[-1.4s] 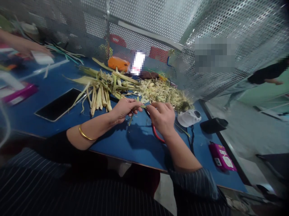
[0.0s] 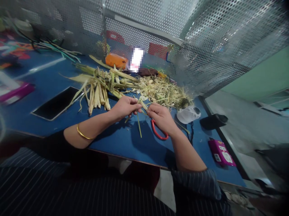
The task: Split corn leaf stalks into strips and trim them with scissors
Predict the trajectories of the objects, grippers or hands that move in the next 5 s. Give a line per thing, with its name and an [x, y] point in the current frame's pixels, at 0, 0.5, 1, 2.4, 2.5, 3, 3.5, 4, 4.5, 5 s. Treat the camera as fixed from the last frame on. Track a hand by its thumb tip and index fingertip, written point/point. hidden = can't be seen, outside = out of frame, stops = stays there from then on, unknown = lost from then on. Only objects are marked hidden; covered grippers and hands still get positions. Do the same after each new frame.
thin green corn leaf strips: [142, 109] [142, 108] [143, 113] [142, 112] [140, 108] [135, 107] [135, 105] [136, 102] [139, 101] [144, 117]
left hand: [143, 106]/[142, 111] [141, 111]/[140, 117] [144, 117]/[142, 122] [146, 109]/[146, 112] [146, 106]/[145, 110] [142, 102]/[138, 106] [140, 101]/[142, 101] [140, 100]/[140, 101] [141, 99]/[140, 101] [149, 118]/[146, 123]
right hand: [148, 111]/[153, 118] [145, 108]/[147, 110] [141, 102]/[146, 106] [153, 97]/[153, 103] [157, 95]/[156, 99] [132, 114]/[132, 114] [132, 120]/[130, 122] [145, 104]/[146, 99] [144, 105]/[144, 106] [143, 106]/[145, 110]

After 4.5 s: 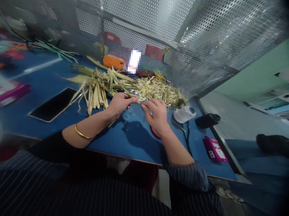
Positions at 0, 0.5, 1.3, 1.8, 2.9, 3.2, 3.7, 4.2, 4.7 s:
thin green corn leaf strips: [138, 102] [143, 118] [141, 106] [143, 109] [137, 104] [136, 106] [137, 105] [139, 106] [141, 107]
left hand: [140, 100]/[139, 102] [148, 118]/[145, 123] [144, 102]/[146, 109] [145, 106]/[146, 110] [138, 94]/[140, 96] [140, 98]/[139, 98] [142, 100]/[141, 100] [143, 101]/[143, 104] [144, 105]/[144, 107]
right hand: [143, 106]/[142, 107] [142, 106]/[144, 110] [158, 95]/[154, 102] [149, 100]/[148, 105] [138, 108]/[138, 116] [136, 112]/[138, 118] [148, 99]/[147, 102] [152, 98]/[149, 102] [146, 102]/[144, 103]

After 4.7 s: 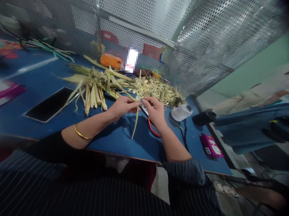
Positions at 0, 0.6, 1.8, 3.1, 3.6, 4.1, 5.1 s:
thin green corn leaf strips: [138, 106] [140, 109] [137, 98] [139, 108] [139, 108] [145, 110] [136, 103]
left hand: [142, 104]/[142, 106] [143, 106]/[143, 107] [138, 93]/[140, 93] [144, 105]/[143, 107] [143, 106]/[142, 110] [144, 107]/[142, 103] [137, 98]/[136, 100]
right hand: [143, 100]/[142, 101] [146, 100]/[145, 101] [150, 99]/[147, 100] [148, 98]/[147, 103] [145, 98]/[145, 103] [149, 97]/[147, 104] [136, 107]/[138, 112]

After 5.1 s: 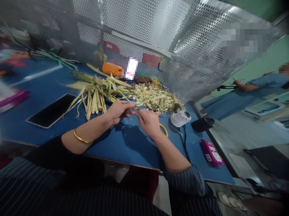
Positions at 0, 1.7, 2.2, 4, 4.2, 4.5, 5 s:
thin green corn leaf strips: [135, 109] [136, 111] [142, 111] [136, 113] [135, 112] [135, 111] [133, 112]
left hand: [137, 105]/[136, 106] [139, 106]/[138, 111] [142, 116]/[142, 115] [138, 112]/[135, 113] [140, 111]/[135, 114] [137, 111]/[135, 115] [135, 106]/[135, 106]
right hand: [136, 114]/[138, 119] [141, 112]/[140, 114] [144, 110]/[144, 111] [139, 116]/[137, 114] [138, 118]/[136, 116] [137, 117]/[137, 114] [133, 116]/[133, 117]

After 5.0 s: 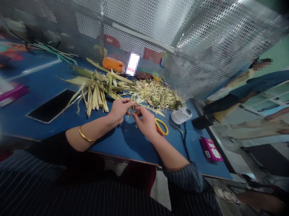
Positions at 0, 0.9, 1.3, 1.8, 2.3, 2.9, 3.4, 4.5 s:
thin green corn leaf strips: [134, 108] [139, 106] [140, 107] [145, 113] [145, 127] [144, 122] [138, 110] [133, 107]
left hand: [136, 102]/[136, 103] [138, 107]/[140, 107] [139, 109]/[142, 110] [142, 115]/[145, 119] [140, 128]/[139, 132] [146, 122]/[141, 127] [143, 109]/[140, 113] [140, 104]/[138, 107]
right hand: [133, 112]/[133, 113] [142, 109]/[144, 116] [143, 106]/[147, 101] [150, 102]/[152, 108] [147, 106]/[149, 111] [154, 100]/[153, 104] [147, 104]/[145, 107] [131, 116]/[131, 116]

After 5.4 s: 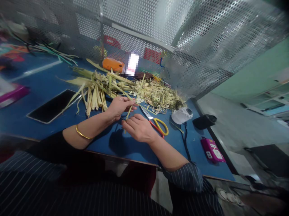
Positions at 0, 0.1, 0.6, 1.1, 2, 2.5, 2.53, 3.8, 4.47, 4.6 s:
thin green corn leaf strips: [132, 106] [132, 105] [134, 108] [139, 117] [137, 107] [138, 111] [138, 111] [139, 110] [139, 108] [140, 111]
left hand: [138, 101]/[136, 103] [137, 100]/[136, 102] [137, 102]/[137, 102] [145, 116]/[143, 121] [139, 100]/[141, 106] [144, 111]/[142, 116] [144, 111]/[142, 116] [143, 108]/[144, 112] [142, 107]/[142, 110] [142, 110]/[142, 114]
right hand: [125, 128]/[122, 125] [132, 119]/[127, 112] [136, 115]/[138, 119] [140, 108]/[143, 115] [149, 102]/[147, 102] [147, 103]/[145, 106] [147, 103]/[145, 106] [140, 110]/[138, 113] [145, 106]/[141, 104] [146, 105]/[142, 106]

